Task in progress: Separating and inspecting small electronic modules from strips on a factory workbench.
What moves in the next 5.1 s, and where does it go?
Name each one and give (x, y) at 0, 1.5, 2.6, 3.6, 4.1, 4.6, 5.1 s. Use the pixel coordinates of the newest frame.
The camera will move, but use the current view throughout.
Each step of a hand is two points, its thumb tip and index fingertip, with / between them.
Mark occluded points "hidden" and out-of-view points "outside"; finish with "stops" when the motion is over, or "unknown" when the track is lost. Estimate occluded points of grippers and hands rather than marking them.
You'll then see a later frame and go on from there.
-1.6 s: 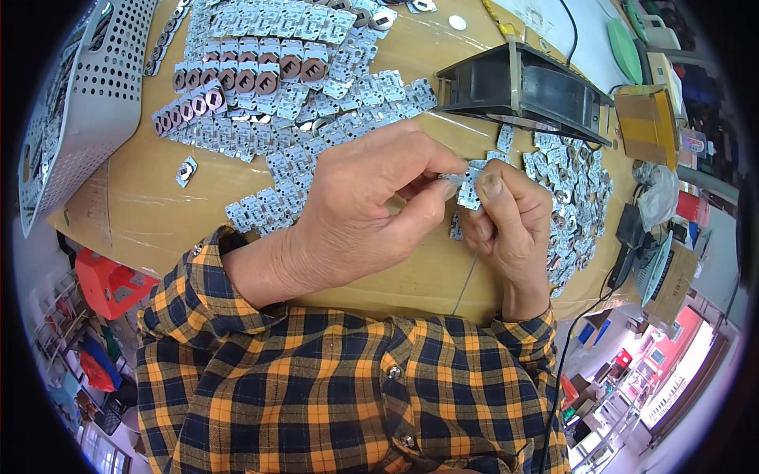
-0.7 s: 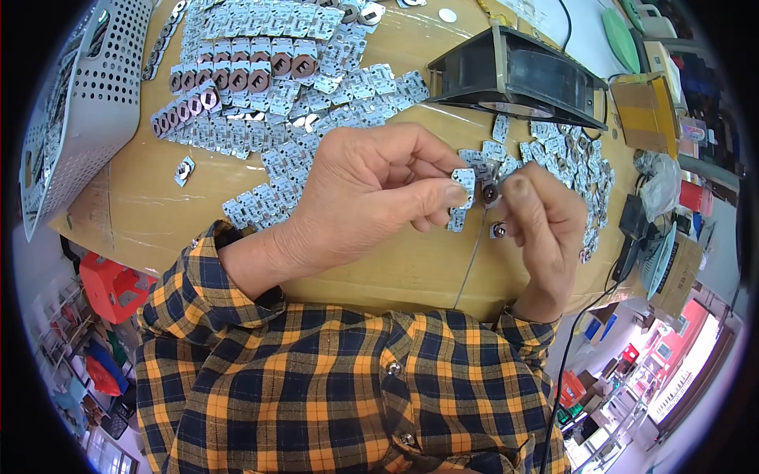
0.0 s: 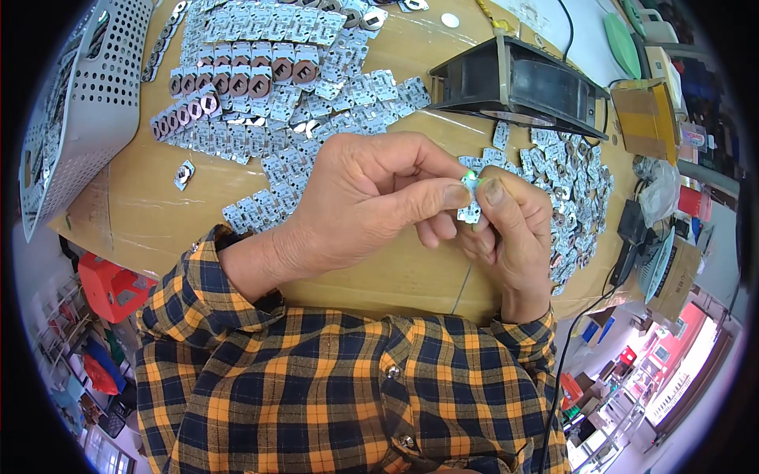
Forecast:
light blue circuit module strip: hidden hidden (429, 227) (451, 180) (449, 173) (447, 167) (463, 184)
left hand: (457, 203)/(464, 185) (337, 81)/(347, 65) (433, 228)/(444, 212) (415, 180)/(449, 166) (413, 176)/(441, 160) (414, 168)/(439, 152) (427, 190)/(455, 179)
right hand: (490, 181)/(476, 222) (445, 195)/(454, 199) (481, 224)/(480, 249) (483, 176)/(471, 207) (479, 166)/(468, 204) (479, 154)/(469, 194) (494, 157)/(488, 190)

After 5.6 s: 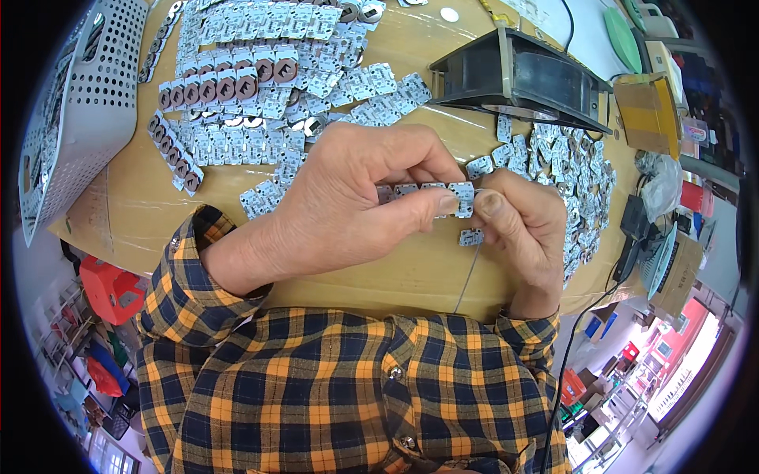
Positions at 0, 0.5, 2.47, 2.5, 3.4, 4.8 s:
light blue circuit module strip: (427, 197) (431, 202) (427, 186) (427, 186) (431, 185) (450, 187)
left hand: (444, 198)/(457, 183) (447, 204)/(450, 187) (442, 188)/(457, 173) (442, 188)/(457, 173) (456, 181)/(458, 164) (447, 198)/(468, 181)
right hand: (480, 195)/(480, 218) (459, 200)/(464, 216) (508, 174)/(503, 200) (503, 177)/(499, 203) (483, 179)/(470, 204) (507, 159)/(504, 188)

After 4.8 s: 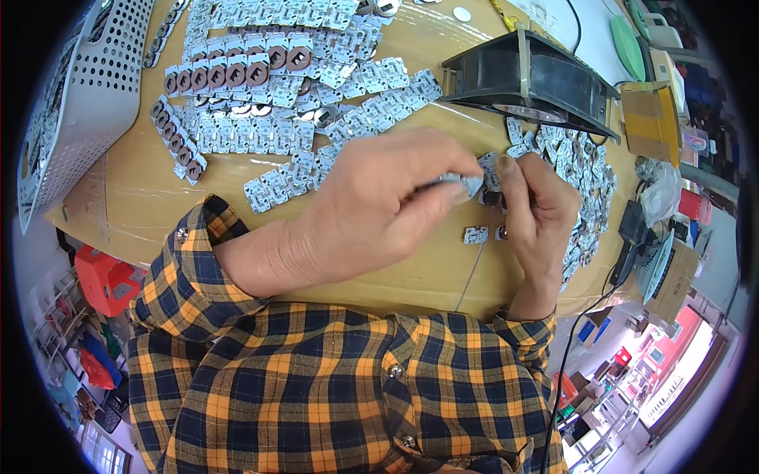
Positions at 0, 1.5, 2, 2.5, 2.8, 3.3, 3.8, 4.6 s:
light blue circuit module strip: (457, 182) (446, 170) (455, 175) (453, 167) (455, 167) (457, 168) (460, 167) (466, 195)
left hand: (453, 194)/(475, 178) (456, 174)/(467, 163) (462, 179)/(470, 170) (460, 180)/(469, 171) (445, 171)/(466, 151) (445, 169)/(466, 149) (452, 179)/(474, 157) (451, 190)/(468, 177)
right hand: (512, 157)/(508, 186) (503, 177)/(486, 199) (484, 180)/(478, 198) (509, 158)/(498, 197) (494, 162)/(487, 197) (496, 162)/(490, 200) (508, 179)/(512, 188) (491, 191)/(479, 206)

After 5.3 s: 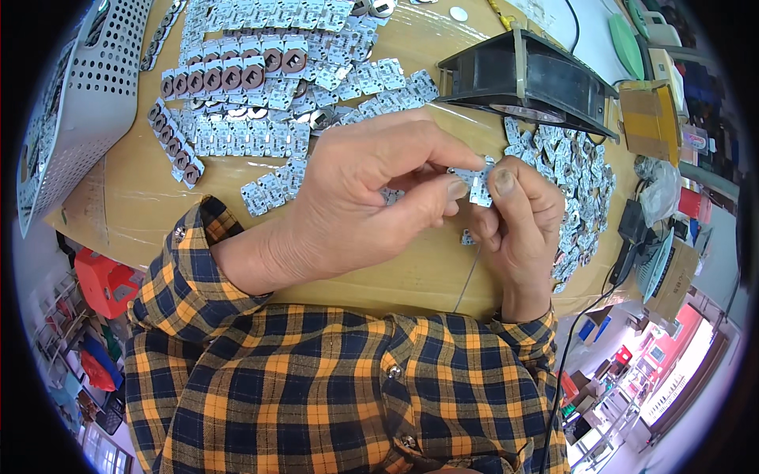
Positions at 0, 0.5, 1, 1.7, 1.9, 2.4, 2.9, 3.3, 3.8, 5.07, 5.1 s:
light blue circuit module strip: (470, 181) (462, 173) (464, 185) (475, 201) (473, 198) (484, 196) hidden hidden hidden hidden hidden
light blue circuit module strip: (275, 187) (275, 187) (275, 187) (275, 187) (275, 187) (275, 187) (395, 201) (436, 213) (432, 208) (460, 181) (460, 181)
left hand: (442, 180)/(472, 168) (435, 172)/(460, 160) (449, 193)/(465, 178) (464, 194)/(477, 178) (465, 192)/(474, 181) (456, 213)/(463, 183) (357, 199)/(373, 175) (395, 205)/(431, 175) (399, 210)/(443, 175) (414, 174)/(457, 161) (413, 172)/(457, 159)
right hand: (501, 169)/(490, 204) (492, 169)/(484, 207) (503, 169)/(495, 202) (497, 186)/(474, 220) (499, 181)/(475, 220) (510, 172)/(498, 214) (482, 192)/(466, 209) (510, 193)/(494, 230) (505, 201)/(492, 237) (492, 171)/(478, 205) (491, 172)/(478, 206)

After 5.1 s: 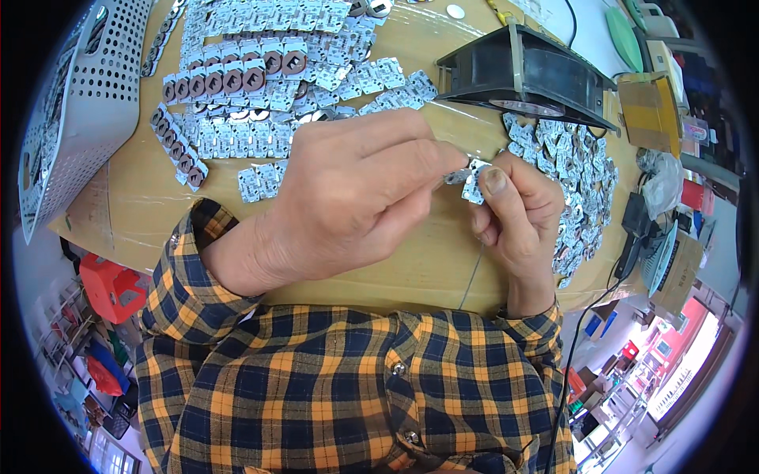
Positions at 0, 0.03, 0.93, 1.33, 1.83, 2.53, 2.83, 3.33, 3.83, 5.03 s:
light blue circuit module strip: (460, 177) (460, 176) (431, 198) (424, 180) (425, 174) (439, 203) (429, 185) (430, 179) (428, 189) (434, 202)
small light blue circuit module: hidden hidden hidden hidden hidden (493, 209) (485, 180) (481, 183) (498, 185) hidden
left hand: (415, 172)/(457, 157) (414, 170)/(457, 155) (444, 200)/(457, 181) (437, 184)/(446, 165) (437, 184)/(440, 165) (462, 209)/(461, 187) (441, 187)/(458, 167) (427, 181)/(457, 163) (446, 188)/(464, 171) (449, 206)/(466, 186)
right hand: (492, 167)/(480, 201) (491, 167)/(480, 202) (502, 185)/(493, 210) (506, 167)/(514, 189) (529, 168)/(516, 193) (507, 186)/(491, 223) (506, 161)/(486, 201) (498, 165)/(486, 206) (514, 167)/(517, 198) (487, 209)/(485, 223)

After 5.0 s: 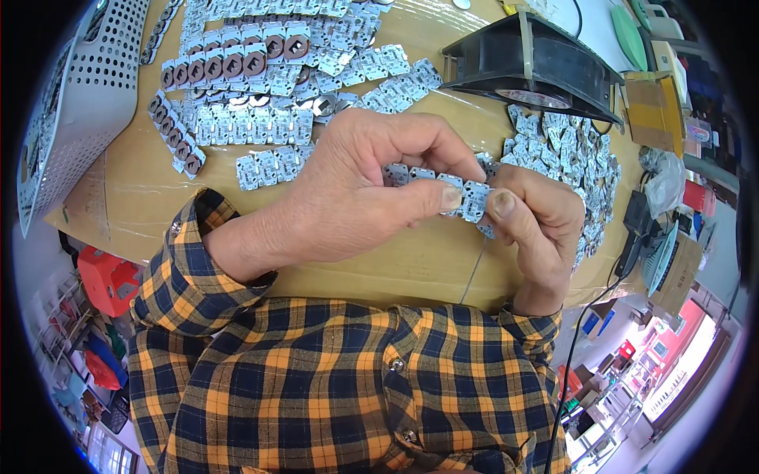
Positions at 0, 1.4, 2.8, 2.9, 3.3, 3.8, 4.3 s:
light blue circuit module strip: (439, 190) (446, 151) (454, 173) (454, 173) (464, 177) (463, 162) (464, 182)
small light blue circuit module: hidden (487, 170) (410, 245) (410, 245) (410, 245) (410, 245) hidden
left hand: (453, 195)/(470, 175) (432, 163)/(455, 142) (453, 181)/(469, 168) (453, 180)/(469, 167) (453, 178)/(463, 168) (446, 168)/(462, 145) (448, 181)/(466, 168)
right hand: (491, 199)/(489, 214) (504, 158)/(495, 196) (502, 179)/(494, 201) (502, 180)/(492, 200) (502, 168)/(485, 200) (502, 154)/(489, 195) (504, 154)/(496, 197)

